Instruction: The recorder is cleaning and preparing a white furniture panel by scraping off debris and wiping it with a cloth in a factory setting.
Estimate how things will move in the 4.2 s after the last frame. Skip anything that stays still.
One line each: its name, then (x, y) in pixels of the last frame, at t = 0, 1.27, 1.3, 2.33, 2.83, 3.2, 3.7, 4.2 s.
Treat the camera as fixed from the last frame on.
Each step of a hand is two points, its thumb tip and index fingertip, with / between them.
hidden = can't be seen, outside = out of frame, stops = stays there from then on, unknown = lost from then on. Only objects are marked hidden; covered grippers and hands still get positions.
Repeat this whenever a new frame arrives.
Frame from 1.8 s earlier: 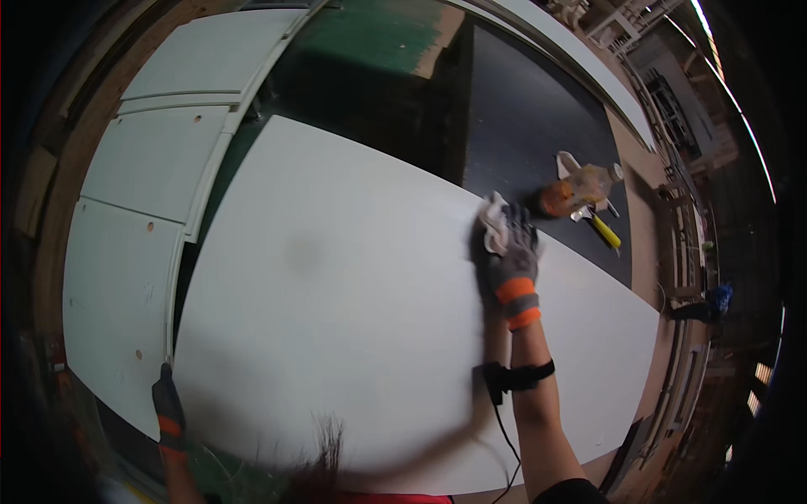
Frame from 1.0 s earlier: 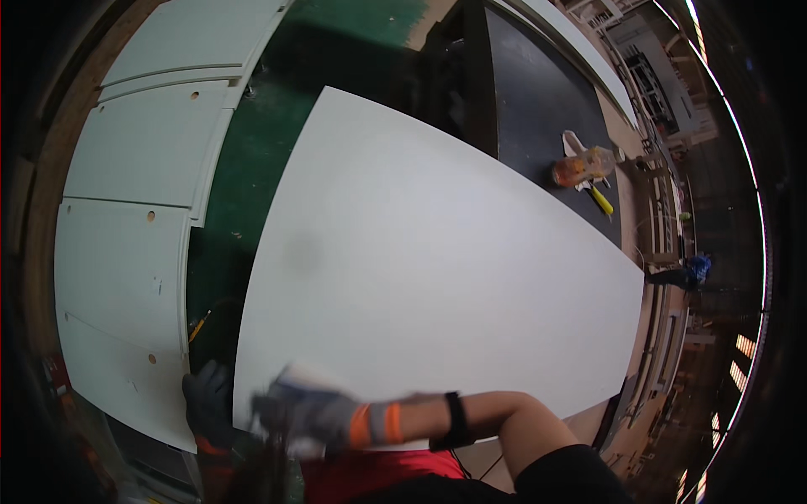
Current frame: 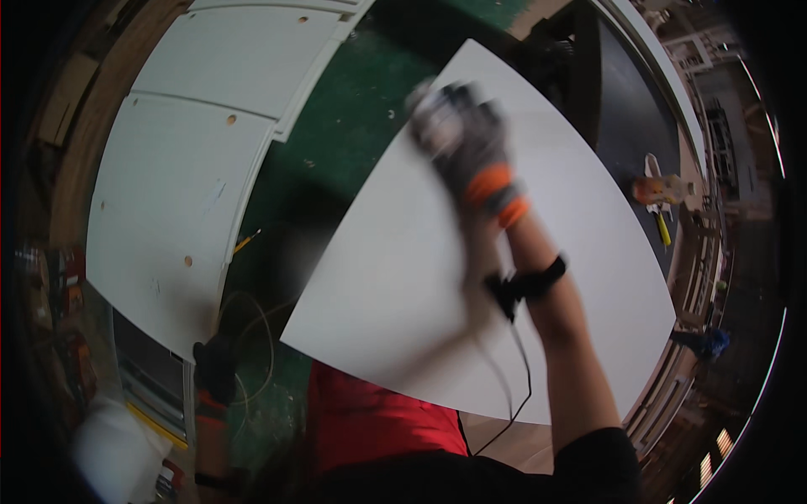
large white panel: (498, 258) (531, 304) (528, 306) (529, 245) stops
white wiping cloth: (438, 123) (425, 378) (394, 368) (362, 217) (577, 408) (477, 360) (585, 405) (597, 442)
left hand: (205, 344)/(225, 333) (337, 244)/(347, 249) (339, 243)/(351, 252) (222, 236)/(243, 224) (195, 220)/(211, 220) (488, 262)/(492, 196) (551, 345)/(563, 322) (545, 345)/(560, 322)
right hand: (439, 136)/(446, 110) (448, 377)/(467, 359) (402, 378)/(416, 348) (303, 237)/(331, 185) (579, 399)/(585, 405) (455, 373)/(484, 343) (579, 403)/(599, 392) (609, 436)/(609, 433)

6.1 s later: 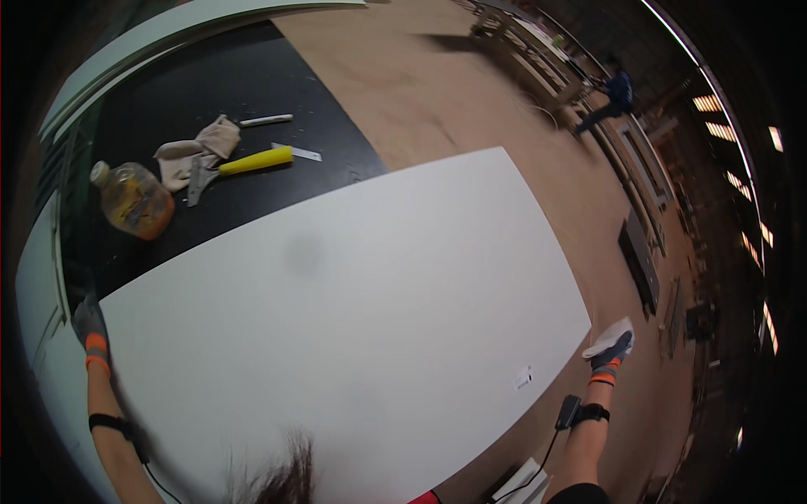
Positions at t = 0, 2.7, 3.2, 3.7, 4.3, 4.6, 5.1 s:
large white panel: (359, 334) (531, 430) (524, 499) outside outside outside outside
right hand: (606, 337)/(595, 332) (511, 497)/(488, 482) outside outside outside outside outside

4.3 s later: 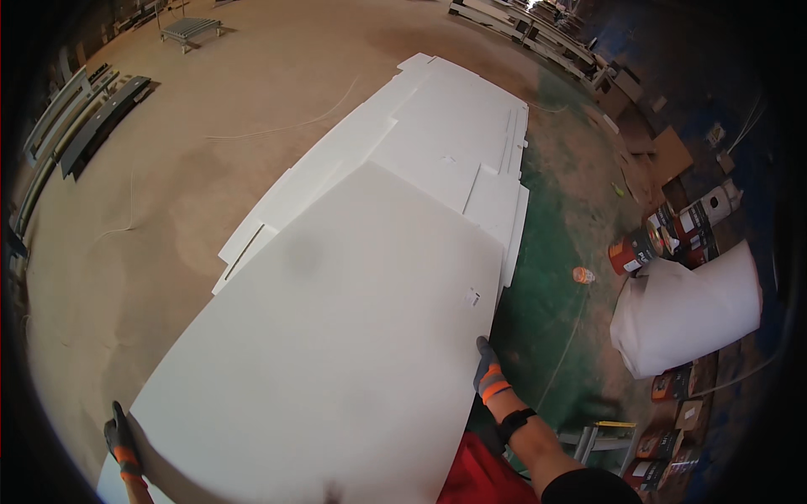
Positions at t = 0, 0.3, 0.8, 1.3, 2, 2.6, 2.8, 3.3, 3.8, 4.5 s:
large white panel: (334, 359) (348, 312) (391, 289) (361, 312) (385, 280) (398, 235) (408, 228) (378, 258) (388, 253) (408, 232)
left hand: (112, 403)/(123, 430) (138, 361)/(144, 385) (220, 364)/(220, 377) (212, 369)/(211, 372) (276, 355)/(275, 356) (327, 309)/(337, 304) (323, 342)/(341, 335) (321, 396)/(336, 397) (332, 379)/(351, 387) (337, 379)/(347, 376)
right hand: (479, 337)/(472, 339) (471, 301)/(460, 310) (494, 271)/(491, 288) (490, 253)/(486, 271) (479, 265)/(492, 269) (453, 251)/(470, 234) (456, 256)/(471, 240) (469, 306)/(476, 285) (463, 295)/(472, 284) (448, 299)/(467, 289)

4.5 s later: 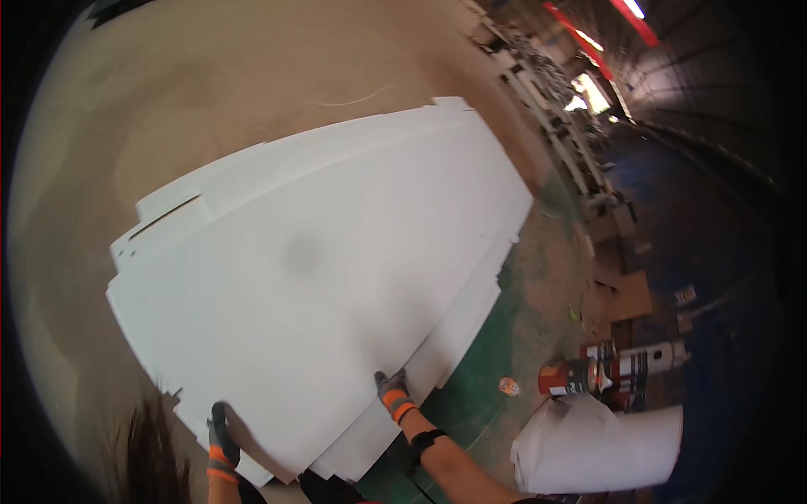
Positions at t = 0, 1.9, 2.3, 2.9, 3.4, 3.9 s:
left hand: (204, 410)/(218, 408) outside outside unknown

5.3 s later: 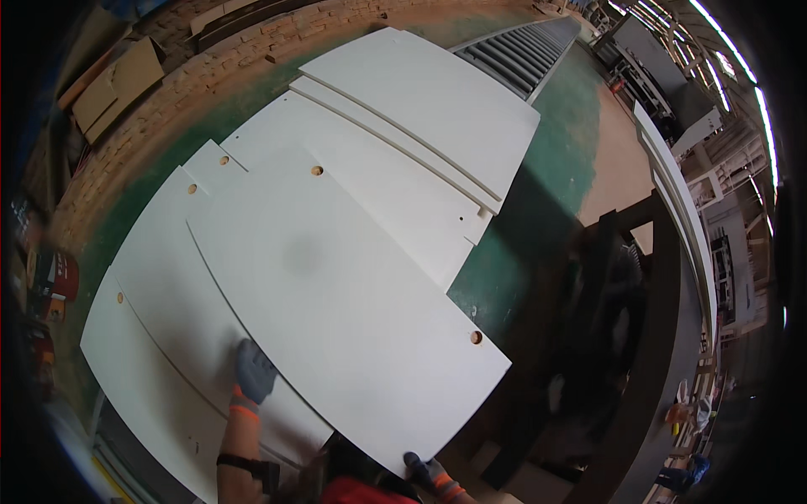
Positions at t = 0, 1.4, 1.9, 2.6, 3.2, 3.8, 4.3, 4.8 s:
white panel with two hinge holes: (340, 302) (395, 432) outside outside (561, 503) (578, 496) outside outside
left hand: (243, 341)/(264, 337) (255, 481)/(290, 491) outside outside outside outside (634, 485)/(645, 467) (634, 488)/(642, 469)
right hand: (410, 454)/(409, 450) outside outside outside outside (636, 503)/(636, 501) (670, 419)/(681, 406) (679, 425)/(684, 418)

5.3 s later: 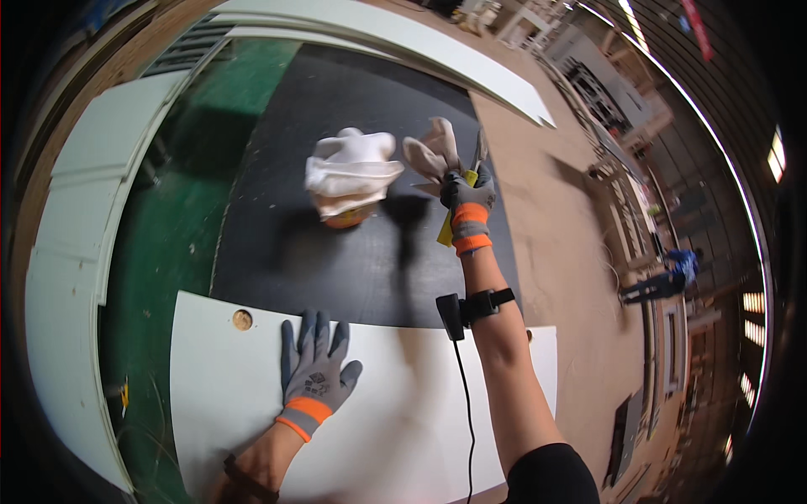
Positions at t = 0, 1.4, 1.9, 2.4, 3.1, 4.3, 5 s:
yellow-handled scraper: (464, 192) outside (529, 499) (514, 471) (527, 464) (536, 402) (542, 349)
beige rag: (432, 154) outside (510, 458) (493, 344) (471, 336) (482, 340) (486, 340)
left hand: (362, 365)/(346, 322) outside (480, 343)/(505, 334) (499, 322)/(504, 309) (475, 315)/(478, 299) (478, 323)/(474, 305) (479, 329)/(477, 311)
right hand: (459, 172)/(474, 165) (574, 490)/(569, 484) (545, 485)/(546, 470) (504, 484)/(517, 466) (526, 476)/(532, 460) (543, 412)/(540, 392) (551, 361)/(545, 346)

